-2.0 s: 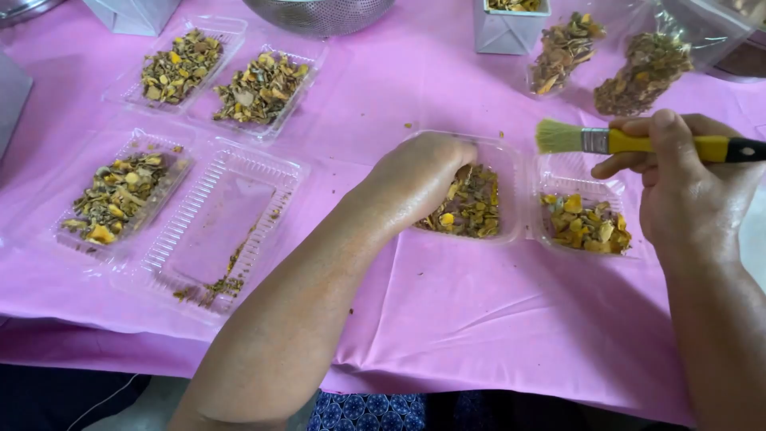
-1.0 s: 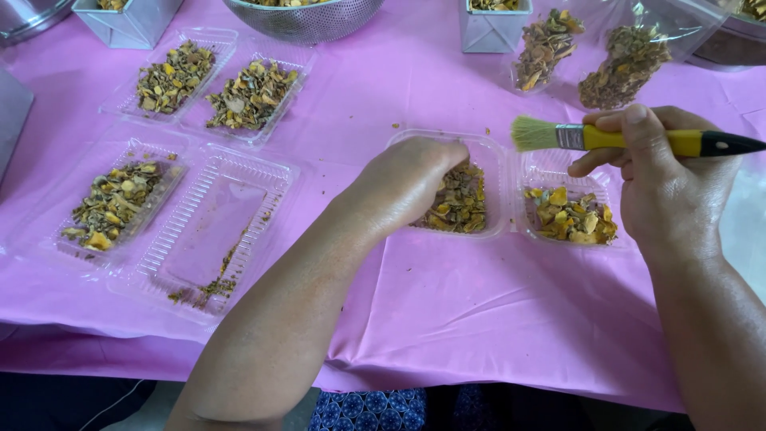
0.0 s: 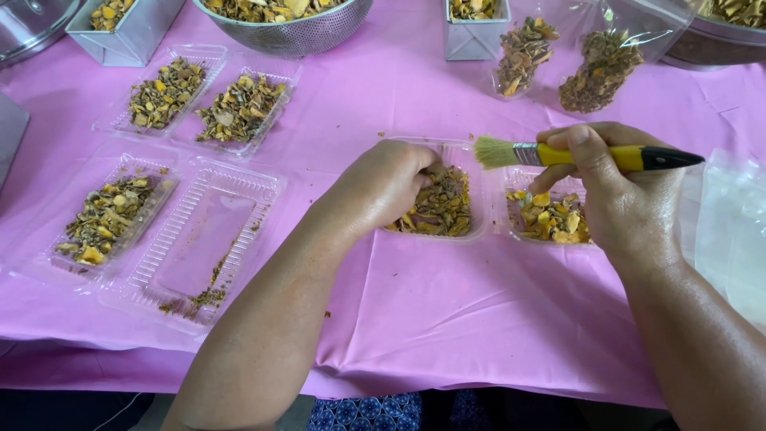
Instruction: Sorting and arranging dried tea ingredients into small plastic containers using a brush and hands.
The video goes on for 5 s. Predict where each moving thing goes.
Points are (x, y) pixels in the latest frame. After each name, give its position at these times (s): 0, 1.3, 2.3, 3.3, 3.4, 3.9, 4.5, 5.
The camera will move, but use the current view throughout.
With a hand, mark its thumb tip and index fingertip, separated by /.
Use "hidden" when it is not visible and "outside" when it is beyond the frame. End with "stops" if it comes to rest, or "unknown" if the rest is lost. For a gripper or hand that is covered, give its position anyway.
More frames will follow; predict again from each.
yellow-handled paintbrush: (583, 154) (542, 180) (593, 141) (638, 114) (643, 111) (625, 120) (579, 152) (548, 176)
small brown dried tea piece: (433, 171) (437, 141) (446, 144) hidden hidden hidden hidden hidden
left hand: (424, 179)/(437, 180) (433, 153)/(449, 146) (440, 149)/(456, 128) (529, 195)/(541, 196) (528, 179)/(545, 185) (438, 183)/(434, 207) (414, 184)/(445, 148) (424, 185)/(434, 139)
right hand: (576, 127)/(555, 142) (546, 164)/(517, 166) (610, 118)/(574, 130) (648, 84)/(616, 103) (654, 80)/(621, 100) (632, 91)/(601, 109) (581, 133)/(556, 142) (537, 160)/(521, 163)

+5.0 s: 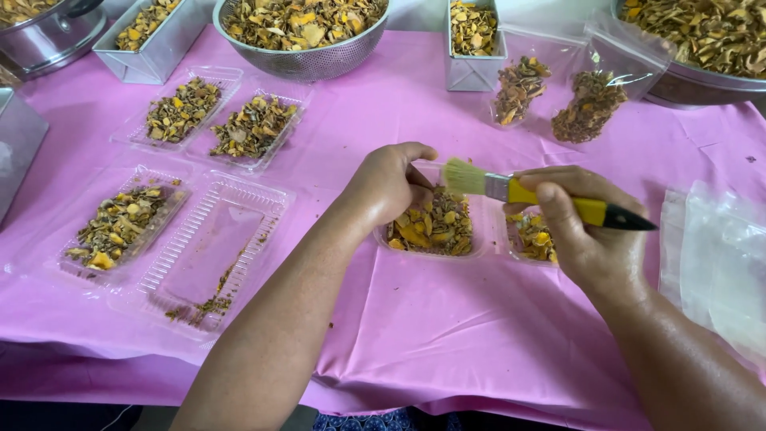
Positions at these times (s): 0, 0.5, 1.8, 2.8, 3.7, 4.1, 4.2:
yellow-handled paintbrush: (541, 198) (518, 210) (565, 178) (594, 159) (592, 167) stops
small brown dried tea piece: (436, 190) (436, 177) (444, 168) hidden hidden hidden hidden
left hand: (425, 203)/(435, 160) (427, 188)/(430, 151) (441, 179)/(442, 145) (435, 233)/(436, 227) (404, 227)/(447, 227) (394, 232)/(413, 238) (406, 240)/(420, 226)
right hand: (531, 183)/(516, 185) (500, 200)/(496, 198) (551, 164)/(542, 158) (593, 138)/(579, 151) (588, 146)/(570, 152) (583, 146)/(567, 152) (581, 147)/(567, 156)

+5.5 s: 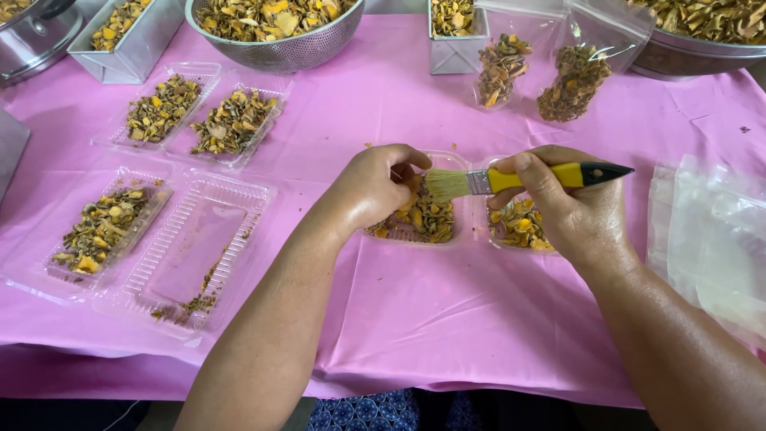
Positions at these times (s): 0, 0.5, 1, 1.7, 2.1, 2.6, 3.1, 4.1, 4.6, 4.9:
yellow-handled paintbrush: (524, 178) (514, 181) (509, 197) (496, 185) (500, 157) (504, 174) (530, 157) (628, 108) (605, 118) (594, 125)
long orange dried slice: (413, 183) (427, 180) (427, 162) (470, 176) (464, 177) (423, 145) (424, 142) (531, 188) (552, 221) (552, 221)
left hand: (408, 187)/(430, 172) (418, 173)/(427, 145) (417, 157)/(419, 127) (468, 177)/(482, 121) (468, 181)/(475, 162) (417, 157)/(430, 139) (410, 157)/(434, 140) (508, 184)/(521, 179) (410, 207)/(427, 201) (390, 216)/(408, 219)
right hand: (516, 157)/(496, 165) (508, 163)/(490, 162) (497, 178)/(482, 189) (465, 187)/(468, 171) (486, 172)/(472, 159) (508, 188)/(487, 166) (525, 164)/(513, 144) (631, 92)/(612, 95) (605, 103)/(592, 105) (591, 113)/(574, 115)

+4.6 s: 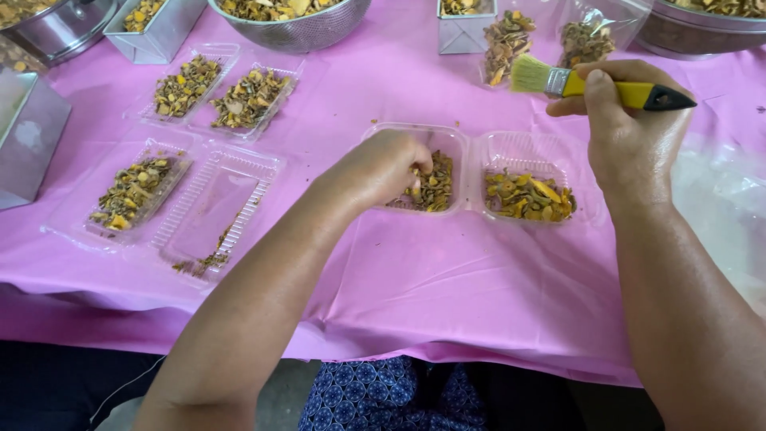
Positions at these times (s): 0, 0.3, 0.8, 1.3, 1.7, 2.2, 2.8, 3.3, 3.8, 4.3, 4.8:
yellow-handled paintbrush: (597, 87) (586, 94) (470, 168) (456, 172) (460, 169) (495, 151) (499, 137) (511, 153) (492, 159) (576, 93) (567, 103)
small yellow dried slice: hidden hidden (417, 134) (420, 132) (422, 131) (425, 130) (470, 136) (450, 129) (427, 124) (483, 157) hidden
left hand: (411, 179)/(429, 173) (392, 186)/(408, 188) (406, 156)/(427, 147) (405, 138)/(411, 107) (415, 135)/(411, 101) (411, 127)/(416, 85) (462, 150)/(466, 114) (438, 135)/(451, 134) (420, 138)/(431, 137) (483, 166)/(484, 160) (455, 121)/(418, 138)
right hand: (597, 72)/(585, 75) (583, 82)/(568, 85) (465, 168)/(456, 162) (450, 180)/(440, 171) (456, 173)/(447, 167) (491, 151)/(479, 148) (485, 143)/(483, 131) (520, 168)/(503, 165) (493, 168)/(474, 172) (569, 99)/(548, 98) (560, 107)/(542, 105)

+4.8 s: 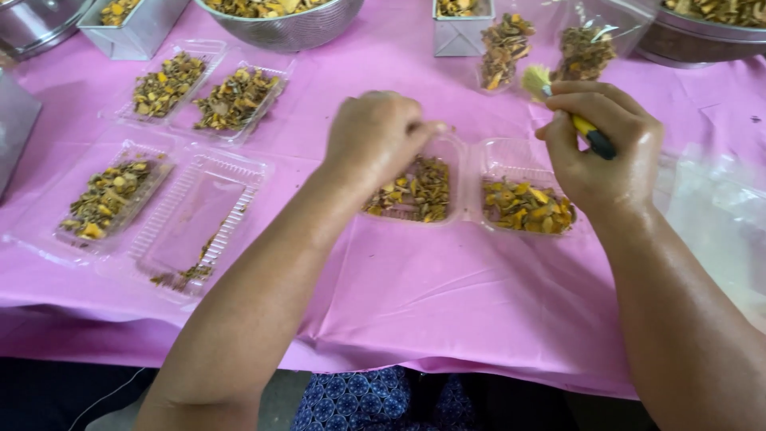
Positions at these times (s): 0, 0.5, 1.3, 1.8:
yellow-handled paintbrush: (570, 113) (542, 126) (447, 191) (438, 199)
left hand: (451, 128)/(412, 144) (413, 204)/(410, 191) (371, 140)/(406, 115) (387, 132)/(405, 125)
right hand: (561, 116)/(543, 113) (543, 130)/(524, 127) (487, 206)/(433, 194) (534, 224)/(481, 206)

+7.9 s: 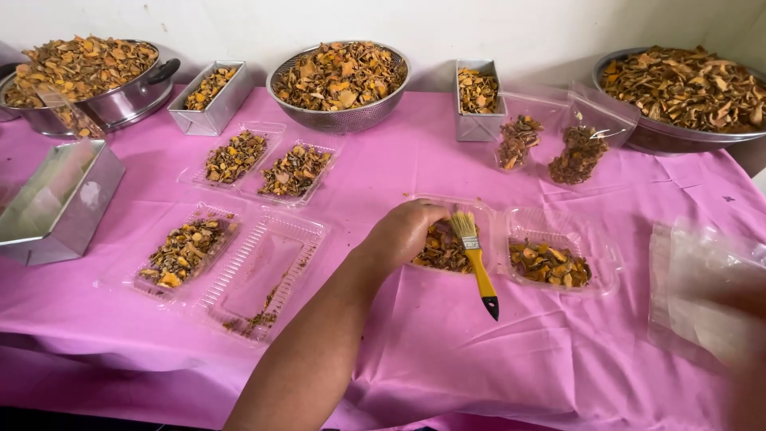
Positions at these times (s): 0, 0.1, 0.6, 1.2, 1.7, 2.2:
yellow-handled paintbrush: (476, 263) (476, 263) (487, 242) (544, 188) stops
left hand: (424, 224)/(452, 216) (428, 236)/(450, 227) (453, 226)/(468, 219) (426, 236)/(451, 230) (417, 237)/(449, 219) (427, 262)/(434, 259)
right hand: (625, 300)/(627, 319) (561, 296)/(521, 269) (491, 263)/(472, 234) (581, 173)/(544, 175) (572, 180)/(540, 181) (572, 179)/(539, 184)

